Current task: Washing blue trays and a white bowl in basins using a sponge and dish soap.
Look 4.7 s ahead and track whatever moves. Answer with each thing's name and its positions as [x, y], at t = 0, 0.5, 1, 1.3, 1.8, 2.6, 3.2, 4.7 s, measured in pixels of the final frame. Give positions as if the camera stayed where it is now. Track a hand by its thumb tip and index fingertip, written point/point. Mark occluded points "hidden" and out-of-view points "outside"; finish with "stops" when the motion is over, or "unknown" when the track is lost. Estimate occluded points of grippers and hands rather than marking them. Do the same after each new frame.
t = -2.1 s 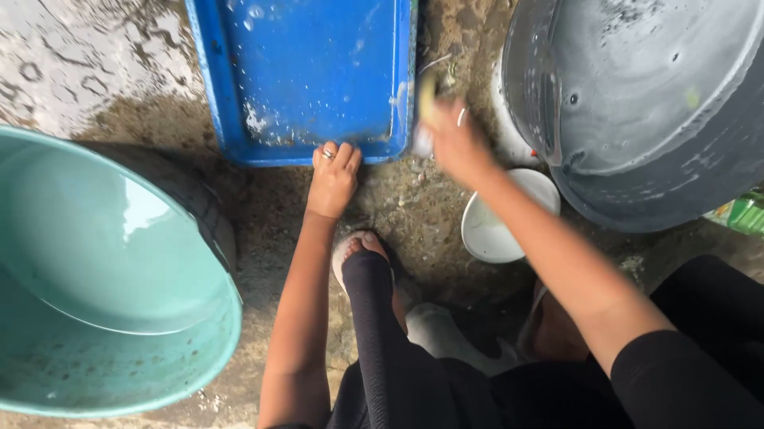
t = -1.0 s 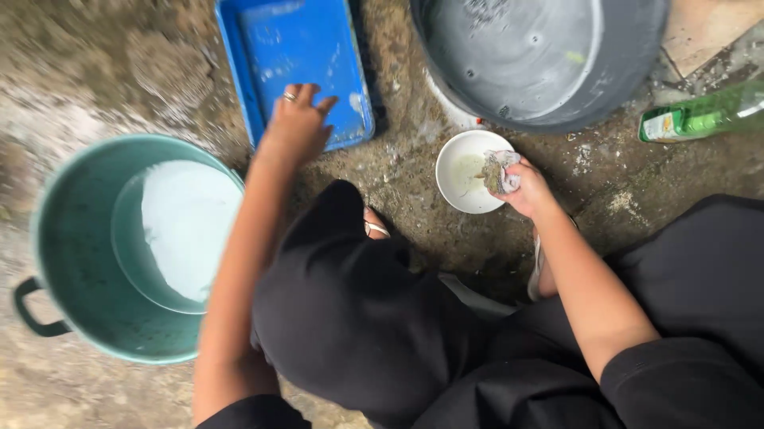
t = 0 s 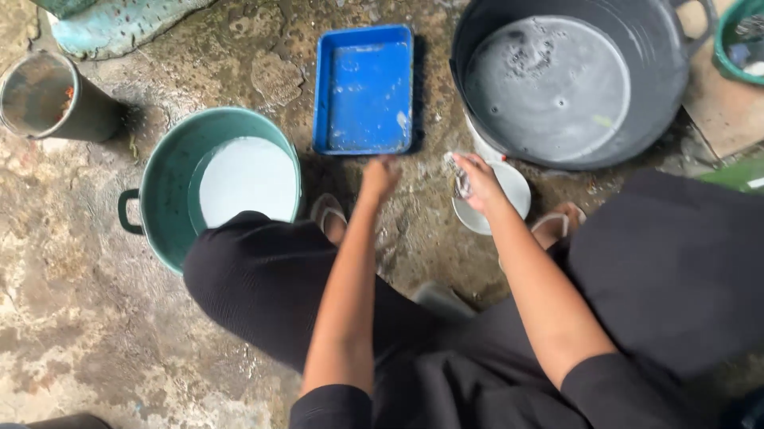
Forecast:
blue plastic tray: [364, 91] [364, 91] [377, 67] [382, 75] [383, 64] [385, 63] [374, 47] [382, 47]
yellow sponge with mesh scourer: [458, 174] [443, 160] [428, 129] [412, 102] [431, 55] [416, 90] [413, 80] [430, 89]
left hand: [400, 162]/[394, 151] [416, 168]/[396, 141] [406, 137]/[399, 136] [403, 145]/[401, 141] [406, 133]/[400, 124] [405, 129]/[399, 128] [393, 101]/[397, 85] [380, 100]/[381, 94]
right hand: [452, 154]/[453, 155] [451, 151]/[450, 147] [422, 134]/[427, 127] [407, 120]/[407, 100] [428, 74]/[426, 56] [421, 103]/[414, 86] [414, 100]/[412, 76] [427, 106]/[424, 87]

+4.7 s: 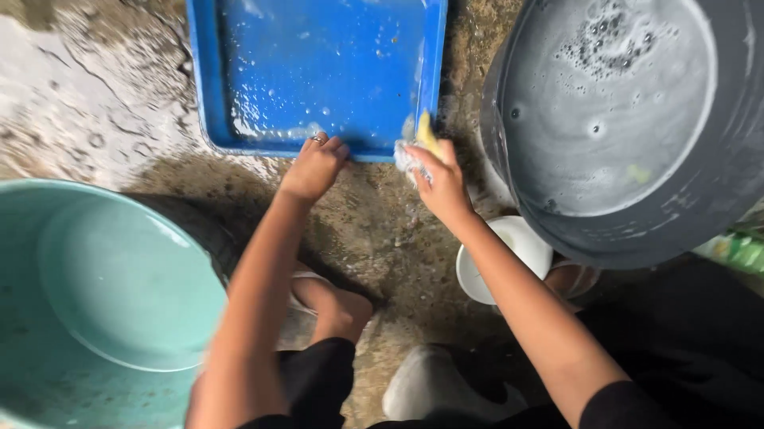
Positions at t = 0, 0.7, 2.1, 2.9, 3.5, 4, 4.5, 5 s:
blue plastic tray: [318, 60] [315, 72] [307, 84] [319, 87] [311, 80] [324, 82] [311, 75] [297, 58]
yellow sponge with mesh scourer: [418, 144] [430, 129] [408, 68] [405, 155] [399, 150] [407, 157] [374, 139] [381, 154]
left hand: [344, 160]/[343, 150] [366, 185]/[369, 167] [364, 188]/[369, 175] [374, 188]/[371, 176] [375, 183]/[366, 176] [375, 188]/[370, 179] [377, 190]/[368, 173] [371, 106]/[392, 102]
right hand: [419, 168]/[410, 145] [427, 163]/[421, 136] [399, 102]/[397, 92] [404, 174]/[397, 158] [406, 183]/[392, 161] [413, 198]/[404, 175] [379, 179]/[381, 142] [602, 135]/[579, 140]

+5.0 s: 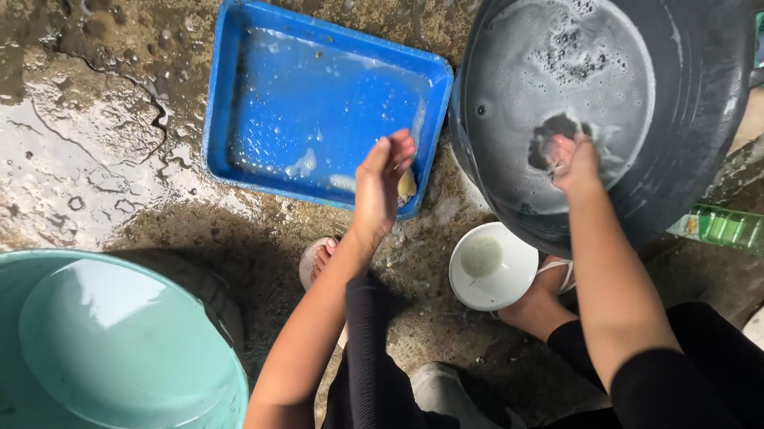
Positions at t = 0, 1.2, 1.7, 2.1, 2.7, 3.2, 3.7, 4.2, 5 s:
blue plastic tray: [327, 110] [327, 110] [327, 110] [327, 110] [327, 110] [336, 98] [337, 97] [296, 45] [344, 43]
yellow sponge with mesh scourer: [406, 185] [402, 159] [403, 158] [385, 160] [387, 161] [398, 160] [417, 182] [410, 155] [414, 163]
left hand: [395, 144]/[412, 138] [429, 192]/[405, 150] [404, 153]/[401, 140] [383, 142]/[397, 147] [394, 156]/[405, 155] [389, 163]/[402, 163] [393, 208]/[395, 196] [357, 144]/[373, 121] [420, 88]/[406, 93]
right hand: [586, 149]/[566, 154] [551, 132]/[538, 133] [476, 148]/[454, 154] [531, 139]/[528, 143] [402, 179]/[395, 167] [410, 166]/[411, 151] [424, 182]/[420, 167] [395, 172]/[400, 148] [421, 132]/[422, 119]

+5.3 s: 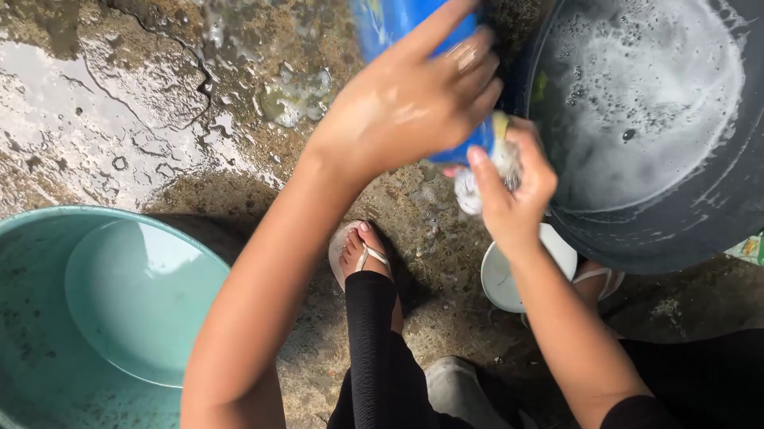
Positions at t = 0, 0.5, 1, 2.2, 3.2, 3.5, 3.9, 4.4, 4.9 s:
blue plastic tray: [418, 48] [371, 77] [364, 75] [355, 55] stops
yellow sponge with mesh scourer: [489, 167] [428, 164] [413, 147] [519, 265] [509, 283] [451, 285] [571, 99] [567, 124] [524, 97]
white bowl: [528, 268] [528, 268] [528, 268] [543, 280] [498, 262] [431, 229] [622, 98] [586, 115] [537, 134]
left hand: [440, 117]/[442, 107] [387, 189]/[399, 175] [411, 180]/[405, 170] [502, 281]/[503, 260] [452, 257]/[456, 238] [369, 242]/[377, 225] [564, 90]/[572, 54] [538, 106]/[559, 56] [503, 112]/[503, 109]
right hand: [482, 150]/[489, 129] [438, 207]/[446, 190] [491, 242]/[495, 233] [517, 278]/[531, 265] [516, 294]/[514, 276] [458, 298]/[453, 271] [554, 126]/[583, 90] [552, 149]/[564, 113] [525, 123]/[545, 101]

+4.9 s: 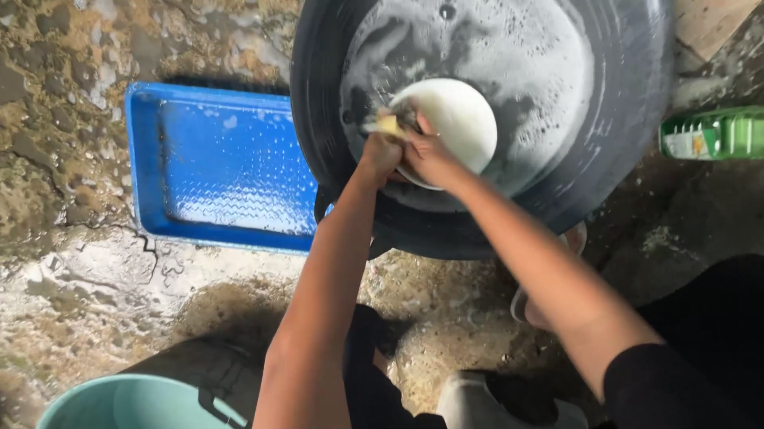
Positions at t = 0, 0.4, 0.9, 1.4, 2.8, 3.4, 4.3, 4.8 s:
yellow sponge with mesh scourer: [392, 122] [432, 133] [338, 144] [247, 238] [289, 210] [329, 247] [410, 289] [449, 275]
white bowl: [443, 131] [452, 118] [358, 106] [226, 241] [203, 212] [263, 218] [405, 269] [437, 279]
green dish soap bottle: [716, 136] [716, 136] [716, 136] [716, 136] [716, 136] [716, 136] [716, 136] [730, 124]
left hand: [404, 133]/[406, 129] [418, 134]/[412, 104] [302, 170]/[297, 125] [206, 289]/[202, 263] [194, 266]/[204, 227] [231, 273]/[186, 232] [364, 296]/[356, 257] [466, 308]/[472, 253]
right hand: [409, 138]/[410, 113] [432, 148]/[426, 117] [328, 173]/[303, 125] [253, 253]/[229, 254] [276, 188]/[273, 200] [317, 236]/[311, 241] [441, 286]/[429, 271] [762, 109]/outside

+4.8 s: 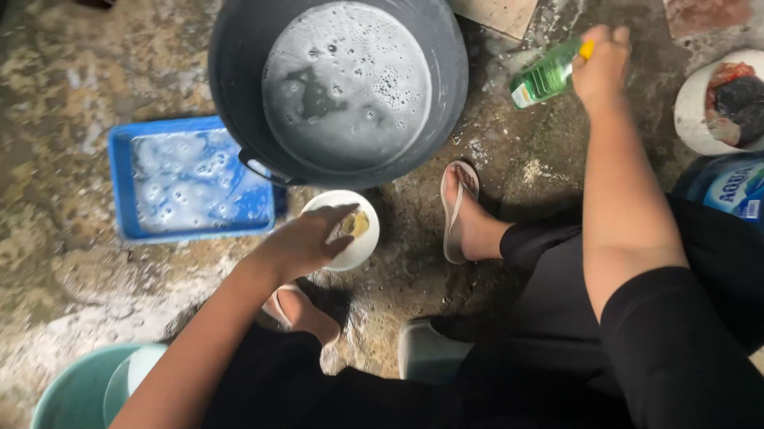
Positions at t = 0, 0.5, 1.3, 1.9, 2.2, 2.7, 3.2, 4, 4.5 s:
green dish soap bottle: [549, 74] [482, 108] [326, 188] [279, 222] [280, 220] [288, 227] [268, 231] [234, 218] [242, 220]
yellow bottle cap: [587, 50] [522, 78] [307, 171] [262, 232] [269, 231] [281, 226] [322, 205] [335, 228] [339, 219]
left hand: [348, 234]/[351, 196] [398, 186]/[378, 133] [348, 223]/[296, 169] [289, 262]/[267, 185] [288, 258]/[263, 173] [290, 264]/[277, 184] [291, 256]/[295, 207] [297, 224]/[305, 199] [296, 228]/[308, 202]

